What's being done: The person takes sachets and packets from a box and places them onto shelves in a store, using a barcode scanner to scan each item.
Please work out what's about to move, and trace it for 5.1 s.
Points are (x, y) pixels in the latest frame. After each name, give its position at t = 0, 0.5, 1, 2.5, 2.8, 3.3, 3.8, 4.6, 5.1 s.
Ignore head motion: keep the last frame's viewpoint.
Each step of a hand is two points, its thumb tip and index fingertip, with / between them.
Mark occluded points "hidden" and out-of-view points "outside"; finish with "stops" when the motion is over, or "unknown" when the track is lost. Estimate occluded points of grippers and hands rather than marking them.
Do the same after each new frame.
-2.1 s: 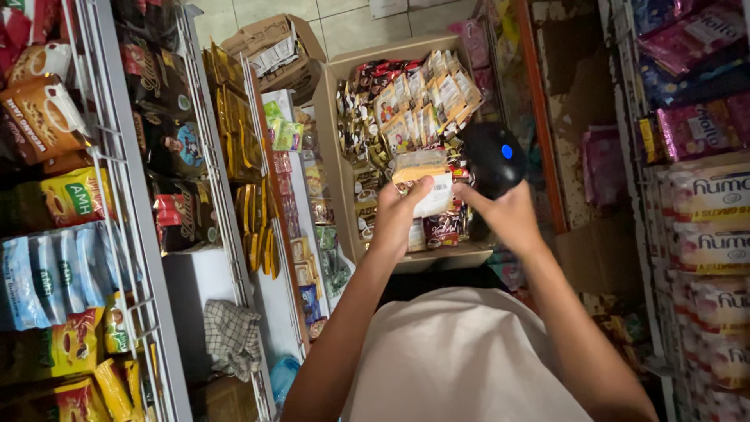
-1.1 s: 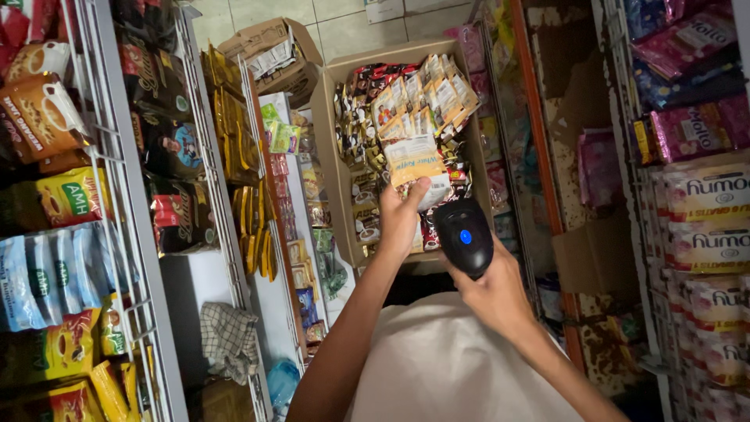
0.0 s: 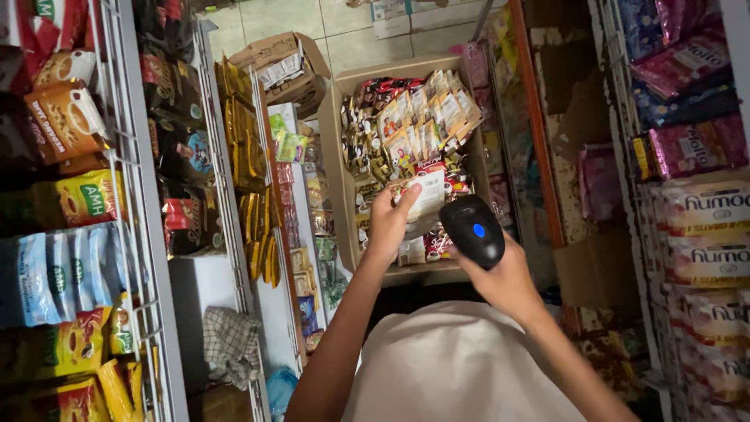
black barcode scanner: (472, 230) (460, 215) (442, 209) (413, 252) (413, 252) (413, 252) (413, 252) hidden hidden
White Koffie sachet strip: (422, 197) (402, 205) (392, 206) (484, 198) (463, 269) (471, 252) (469, 256) (450, 239) (498, 227)
left hand: (416, 189)/(418, 184) (394, 183)/(395, 177) (381, 185)/(379, 179) (397, 236)/(416, 242) (436, 237)/(435, 226) (466, 290)/(468, 274) (421, 261)/(426, 255) (441, 232)/(439, 211) (399, 244)/(425, 266)
right hand: (453, 251)/(461, 229) (449, 220)/(445, 226) (433, 214)/(434, 210) (483, 207)/(482, 193) (473, 287)/(466, 258) (478, 235)/(473, 223) (486, 236)/(480, 224) (454, 222)/(477, 200) (524, 217)/(500, 212)

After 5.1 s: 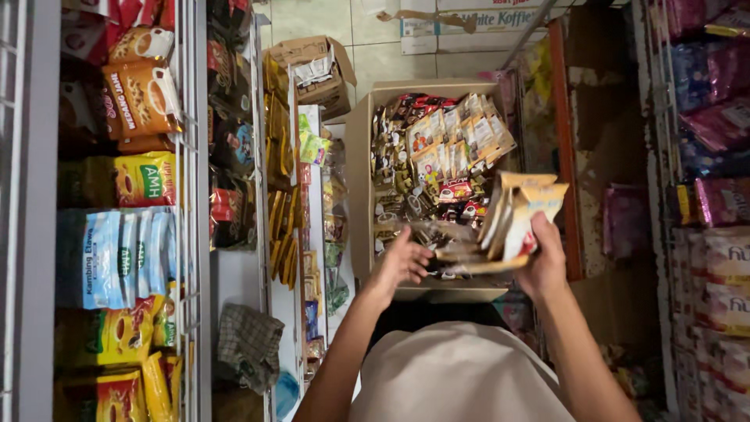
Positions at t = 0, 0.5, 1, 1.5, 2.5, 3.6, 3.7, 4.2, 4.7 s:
White Koffie sachet strip: (513, 223) (489, 262) (466, 294) (433, 405) hidden hidden hidden hidden hidden
left hand: (408, 229)/(430, 254) (442, 265)/(441, 247) (441, 311)/(450, 280) outside/(400, 406) unknown
right hand: (542, 215)/(516, 208) (526, 249)/(503, 241) (488, 254)/(467, 246) (406, 360)/(380, 348) unknown

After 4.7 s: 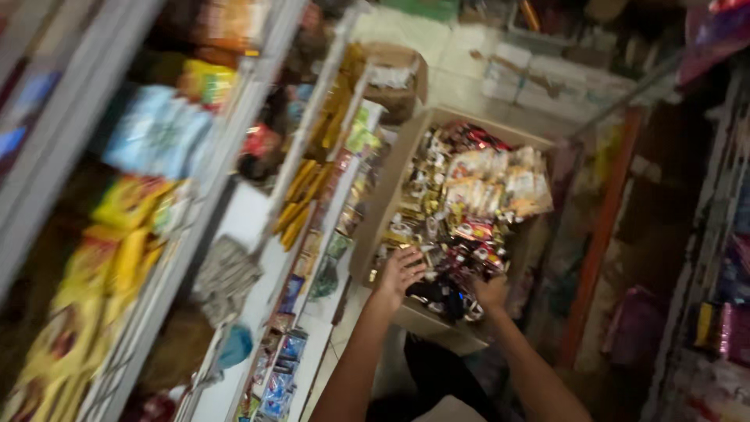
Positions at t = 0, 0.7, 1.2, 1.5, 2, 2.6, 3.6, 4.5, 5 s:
black barcode scanner: (439, 293) (457, 264) (475, 214) (487, 222) (484, 222) (463, 201) (477, 264) (466, 283) (499, 235)
White Koffie sachet strip: hidden (476, 136) (476, 136) (469, 123) (454, 106) (425, 180) (438, 272) (433, 243) (443, 257)
left hand: (402, 251)/(415, 248) (447, 272)/(441, 248) (468, 238)/(471, 215) (463, 147)/(441, 130) (451, 141)/(435, 135) (420, 211)/(420, 201) (430, 261)/(431, 237) (429, 263)/(434, 216) (425, 280)/(431, 239)
right hand: (468, 270)/(483, 263) (454, 275)/(469, 247) (461, 215)/(467, 213) (474, 224)/(474, 222) (471, 226)/(476, 221) (443, 207)/(443, 205) (448, 281)/(462, 258) (447, 297)/(454, 283) (461, 247)/(474, 231)

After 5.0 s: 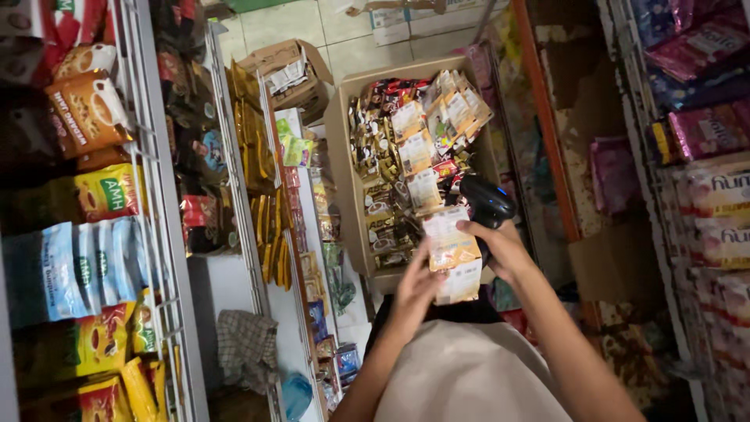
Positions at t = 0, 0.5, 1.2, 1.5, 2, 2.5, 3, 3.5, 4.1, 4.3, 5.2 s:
black barcode scanner: (487, 200) (485, 225) (497, 207) (485, 194) (473, 243) (493, 197) (477, 203) (474, 228) (465, 208) (464, 213) (481, 211)
White Koffie sachet strip: (446, 234) (432, 216) (443, 216) (444, 224) (429, 192) (442, 221) (427, 219) (419, 192) (427, 236) (426, 244) (432, 227)
left hand: (444, 275)/(428, 236) (428, 211)/(430, 203) (453, 247)/(454, 232) (423, 223)/(446, 221) (430, 195)/(434, 185) (446, 244)/(448, 232) (421, 196)/(427, 189) (417, 193)/(421, 180) (426, 258)/(433, 264) (406, 228)/(424, 229) (436, 244)/(437, 232)
right hand: (459, 228)/(463, 209) (472, 250)/(478, 230) (476, 222)/(478, 212) (458, 223)/(465, 202) (462, 266)/(466, 250) (468, 213)/(471, 201) (453, 225)/(458, 205) (454, 248)/(461, 226) (447, 228)/(446, 220) (444, 242)/(447, 228) (459, 224)/(461, 215)

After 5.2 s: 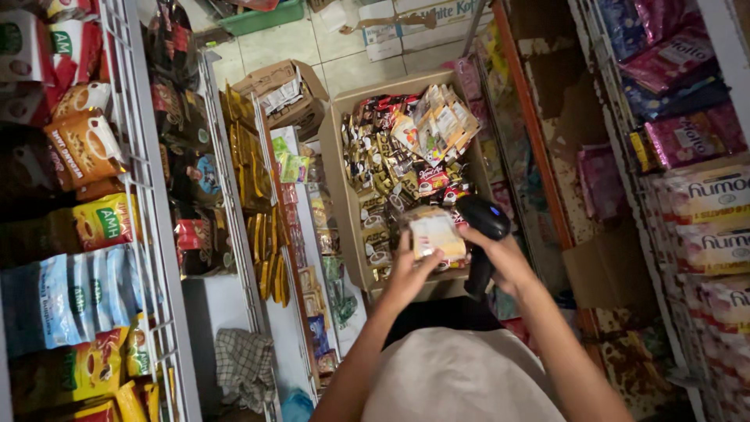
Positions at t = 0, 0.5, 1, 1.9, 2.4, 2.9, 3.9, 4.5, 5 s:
black barcode scanner: (483, 219) (473, 227) (470, 263) (469, 229) (472, 268) (478, 203) (487, 230) (467, 221) (471, 252)
White Koffie sachet strip: (435, 236) (433, 251) (423, 222) (429, 248) (420, 226) (439, 234) (424, 226) (420, 240) (419, 221)
left hand: (439, 253)/(440, 242) (400, 220)/(425, 230) (409, 213)/(418, 206) (423, 233)/(429, 227) (414, 228)/(417, 217) (421, 245)/(430, 234) (417, 233)/(425, 225) (416, 228)/(418, 219) (418, 234)/(419, 220)
right hand: (462, 232)/(464, 223) (451, 253)/(456, 234) (457, 286)/(461, 275) (455, 254)/(461, 234) (460, 291)/(464, 274) (457, 221)/(460, 205) (462, 247)/(466, 234) (448, 245)/(451, 226) (456, 272)/(460, 257)

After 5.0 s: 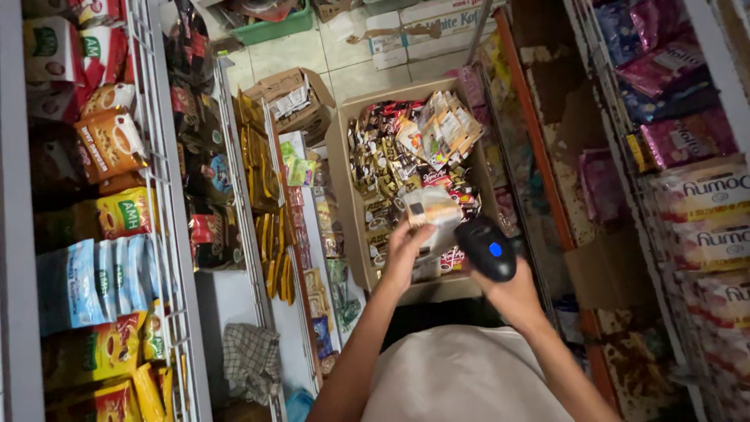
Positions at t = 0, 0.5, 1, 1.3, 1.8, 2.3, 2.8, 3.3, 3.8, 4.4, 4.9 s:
black barcode scanner: (485, 249) (477, 268) (493, 221) (477, 241) (492, 256) (467, 264) (456, 253) (456, 253) (456, 253) hidden hidden
White Koffie sachet strip: (432, 216) (432, 229) (450, 244) (428, 231) (418, 231) (405, 238) (413, 234) (450, 235) (493, 245) (470, 264) (462, 269)
left hand: (431, 228)/(433, 215) (433, 235)/(431, 223) (445, 255)/(449, 249) (431, 236)/(431, 227) (420, 232)/(421, 225) (402, 237)/(399, 232) (407, 221)/(407, 214) (422, 301)/(449, 274) (421, 274)/(452, 288) (458, 291)/(460, 276) (456, 299)/(459, 288)
right hand: (469, 268)/(473, 253) (468, 289)/(475, 272) (465, 244)/(473, 225) (463, 262)/(471, 241) (481, 283)/(479, 272) (466, 252)/(457, 258) (430, 273)/(426, 272) (458, 232)/(451, 219) (511, 251)/(496, 234) (475, 250)/(472, 247) (476, 246)/(466, 235)

